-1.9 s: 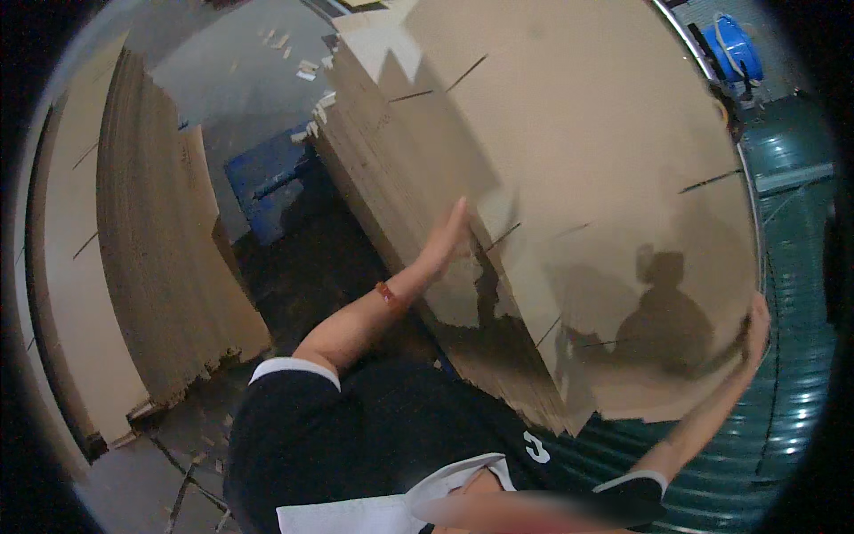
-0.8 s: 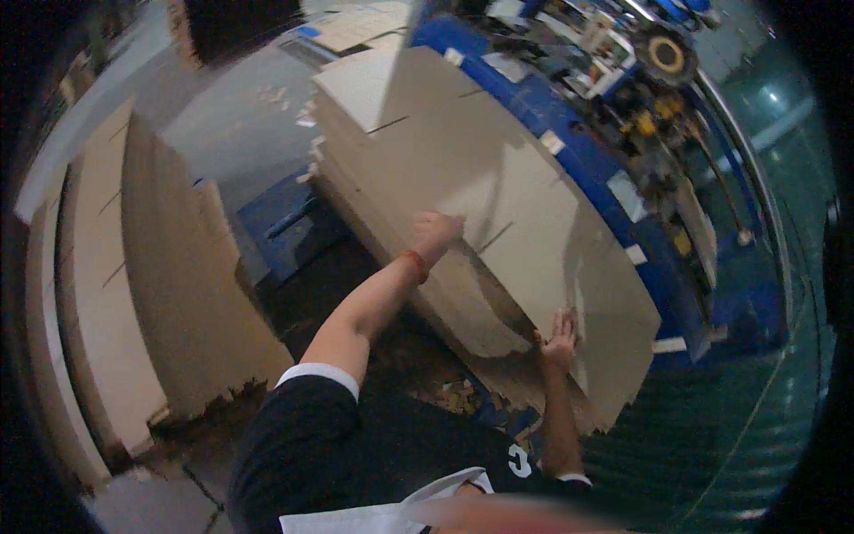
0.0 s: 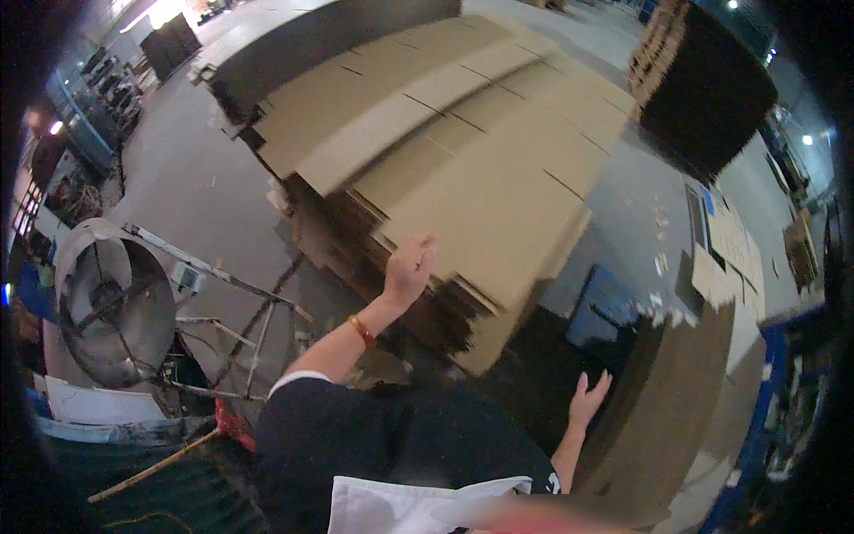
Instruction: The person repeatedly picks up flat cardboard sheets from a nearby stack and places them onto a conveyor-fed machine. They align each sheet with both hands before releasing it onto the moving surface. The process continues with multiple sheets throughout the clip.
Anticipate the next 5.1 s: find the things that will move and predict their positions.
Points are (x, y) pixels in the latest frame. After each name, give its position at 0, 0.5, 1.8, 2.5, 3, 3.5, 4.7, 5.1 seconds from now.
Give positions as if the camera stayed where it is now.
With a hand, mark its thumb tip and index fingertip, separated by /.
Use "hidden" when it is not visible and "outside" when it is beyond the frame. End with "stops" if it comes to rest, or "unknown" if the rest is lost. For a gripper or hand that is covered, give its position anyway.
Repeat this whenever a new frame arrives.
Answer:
thick bundle of flat cardboard sheets: (320, 29) (320, 29) (319, 41) (337, 86) (369, 164) (440, 184) (566, 180) (567, 149)
left hand: (436, 256)/(428, 239) (331, 153)/(314, 133) (275, 148)/(283, 149) (247, 189)/(265, 176) (236, 270)/(261, 266) (337, 153)/(378, 150) (460, 131)/(487, 142) (479, 127)/(505, 132)
right hand: (584, 376)/(607, 370) (535, 268)/(570, 272) (320, 25)/(339, 47) (393, 68)/(387, 79) (476, 238)/(464, 237) (512, 289)/(525, 277) (607, 239)/(686, 153) (590, 224)/(678, 114)

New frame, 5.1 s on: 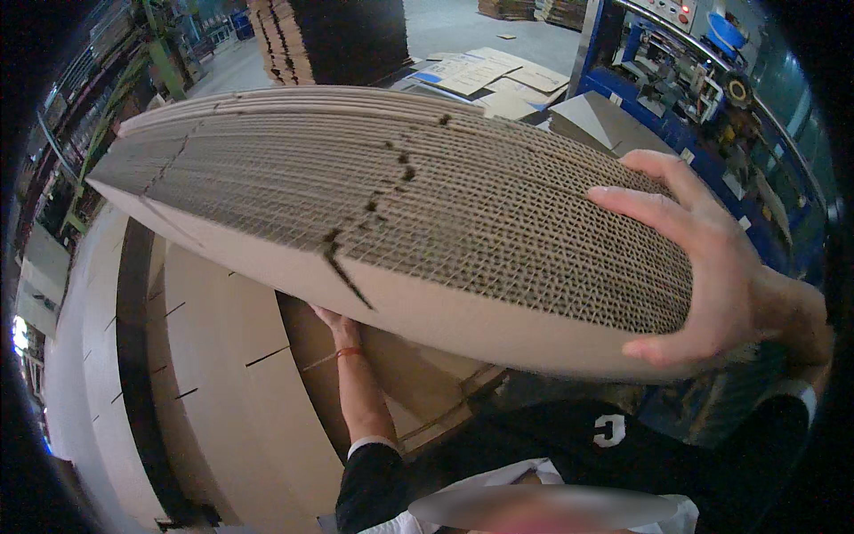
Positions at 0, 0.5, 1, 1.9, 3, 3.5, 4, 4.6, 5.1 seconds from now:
thick bundle of flat cardboard sheets: (400, 227) (509, 232) (716, 242) (668, 147) stops
thin bundle of flat cardboard sheets: (254, 374) (254, 374) (254, 374) (254, 374) (254, 374) (254, 374) (254, 374) (366, 303) (369, 286)
slotted cardboard sheet: hidden hidden hidden (482, 178) (482, 178) (370, 417) (249, 409) (264, 401) (264, 401)
right hand: (648, 342)/(620, 192) (725, 358)/(714, 210) (771, 372)/(773, 297) (749, 345)/(755, 351) (692, 316)/(691, 319) (617, 269)/(614, 267) (516, 305)/(509, 302) (481, 306)/(479, 297) (485, 291)/(483, 288)

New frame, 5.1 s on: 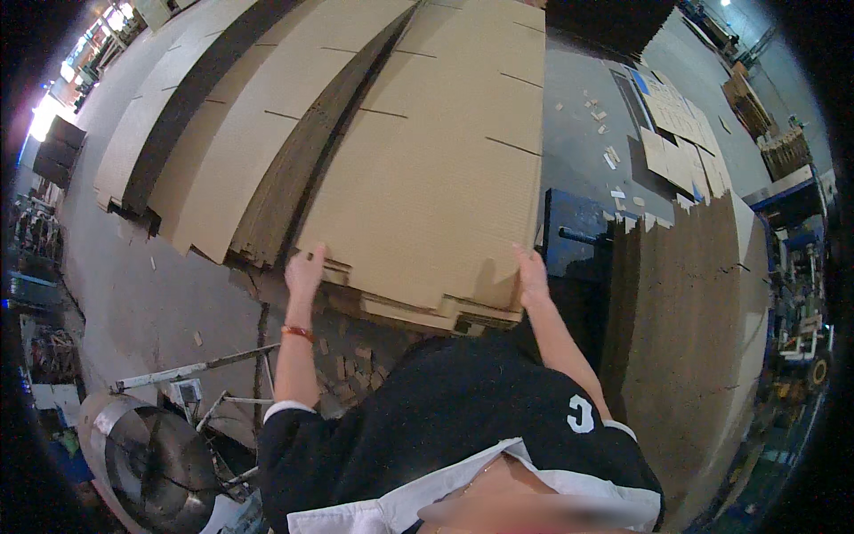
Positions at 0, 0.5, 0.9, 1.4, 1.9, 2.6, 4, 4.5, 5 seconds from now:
thin bundle of flat cardboard sheets: (438, 160) (464, 167) (465, 167) (455, 155) (422, 139) (434, 188) (618, 313) (650, 366) (730, 348)
left hand: (325, 244)/(312, 255) (347, 208)/(348, 215) (333, 202)/(344, 205) (332, 192)/(330, 186) (252, 147)/(258, 103) (393, 271)/(398, 156) (590, 288)/(600, 310) (620, 321)/(614, 340) (633, 326)/(621, 342)
right hand: (514, 245)/(515, 243) (558, 243)/(543, 245) (541, 256)/(532, 254) (535, 259)/(521, 255) (431, 277)/(418, 271) (563, 155)/(541, 147) (682, 473)/(719, 410) (698, 521)/(732, 478) unknown

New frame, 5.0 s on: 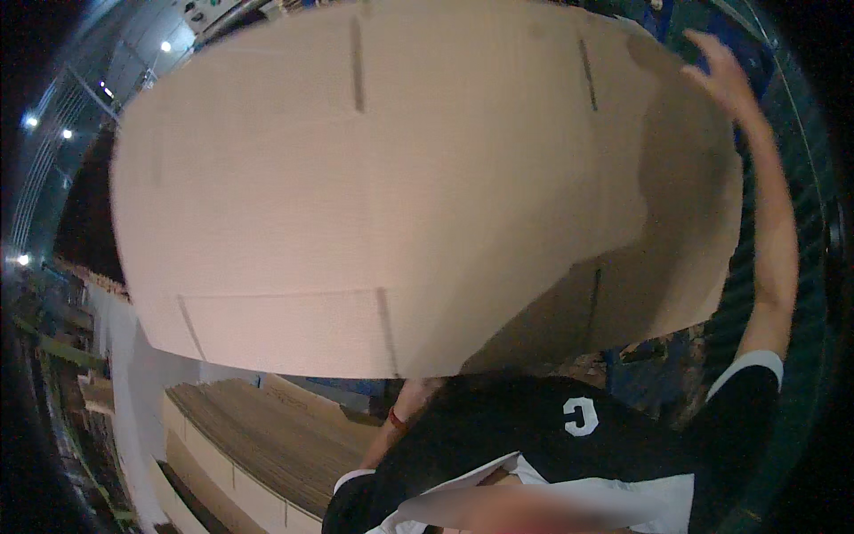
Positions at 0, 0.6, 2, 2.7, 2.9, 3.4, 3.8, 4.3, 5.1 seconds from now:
thin bundle of flat cardboard sheets: (427, 194) (466, 201) (435, 196) hidden hidden hidden hidden hidden hidden
slotted cardboard box blank: hidden (454, 184) (429, 185) (419, 176) (401, 181) (401, 181) (434, 182) (435, 173) (438, 175)
left hand: (403, 365)/(428, 364) (239, 261)/(249, 257) (228, 247)/(224, 250) (203, 219)/(209, 215) (210, 221)/(208, 213) (248, 239)/(247, 231) (321, 250)/(343, 223) (325, 246)/(345, 216) (322, 235)/(344, 208)
right hand: (691, 69)/(688, 29) (650, 302)/(659, 302) (453, 102)/(473, 79) (702, 305)/(709, 304) (735, 282)/(742, 274) (572, 297)/(570, 279) (551, 301)/(535, 274) (550, 297)/(538, 262) (565, 288)/(553, 247)

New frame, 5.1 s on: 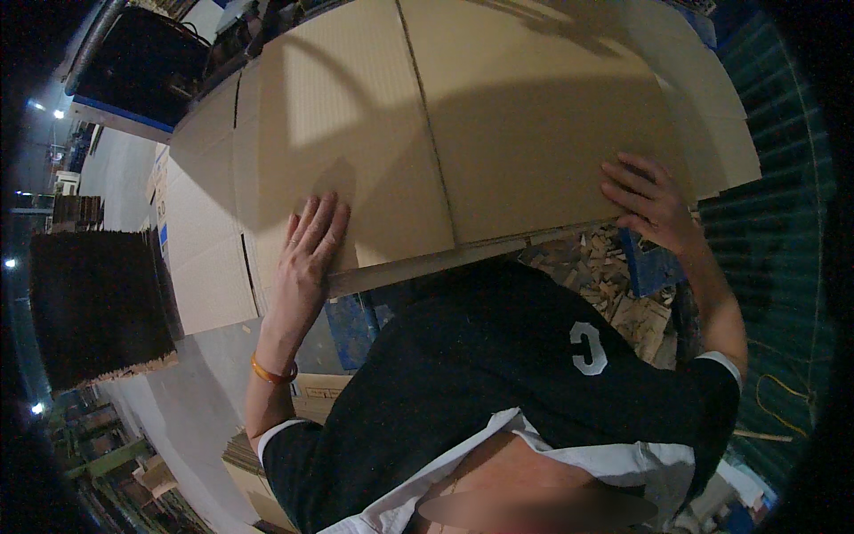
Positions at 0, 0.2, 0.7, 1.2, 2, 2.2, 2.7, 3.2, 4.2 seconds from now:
slotted cardboard box blank: (460, 127) (459, 129) (450, 119) (443, 121) (449, 112) (434, 94) (428, 52) (420, 38) hidden
slotted cardboard box blank: (211, 214) (211, 214) (211, 214) (211, 214) (211, 214) (211, 214) (211, 214) (211, 214) (401, 125)
left hand: (330, 248)/(346, 204) (328, 248)/(346, 204) (254, 180)/(245, 159) (249, 152)/(250, 161) (359, 273)/(332, 198) (351, 245)/(319, 175) (326, 173)/(298, 120) (332, 137)/(308, 103) (201, 280)/(200, 287)
right hand: (620, 225)/(607, 187) (619, 224)/(607, 186) (479, 194)/(464, 149) (414, 212)/(398, 168) (622, 215)/(635, 148) (613, 195)/(614, 125) (600, 140)/(589, 83) (595, 97)/(582, 57) (722, 150)/(721, 144)

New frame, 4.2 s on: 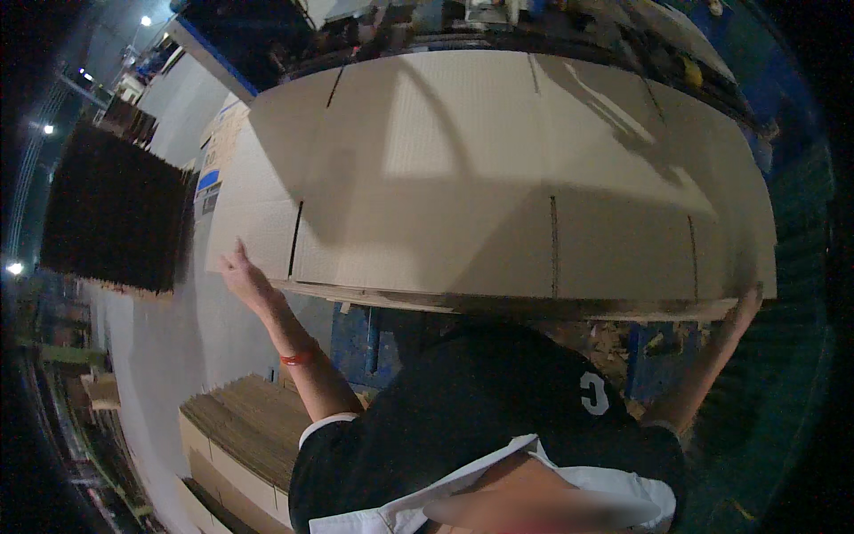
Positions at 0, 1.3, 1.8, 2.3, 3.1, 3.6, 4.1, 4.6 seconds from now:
slotted cardboard box blank: (487, 180) (510, 191) (525, 200) (537, 201) (544, 194) (541, 143) (535, 84) (531, 10)
left hand: (234, 247)/(230, 252) (225, 254)/(221, 240) (388, 296)/(417, 266) (364, 263)/(391, 229) (392, 266)/(418, 236) (395, 216)/(415, 175) (408, 140)/(419, 94) (290, 174)/(264, 159)
right hand: (753, 281)/(754, 275) (710, 346)/(734, 339) (604, 338)/(607, 308) (481, 313)/(460, 293) (578, 301)/(580, 264) (557, 257)/(566, 190) (559, 158)/(561, 120) (693, 201)/(714, 186)

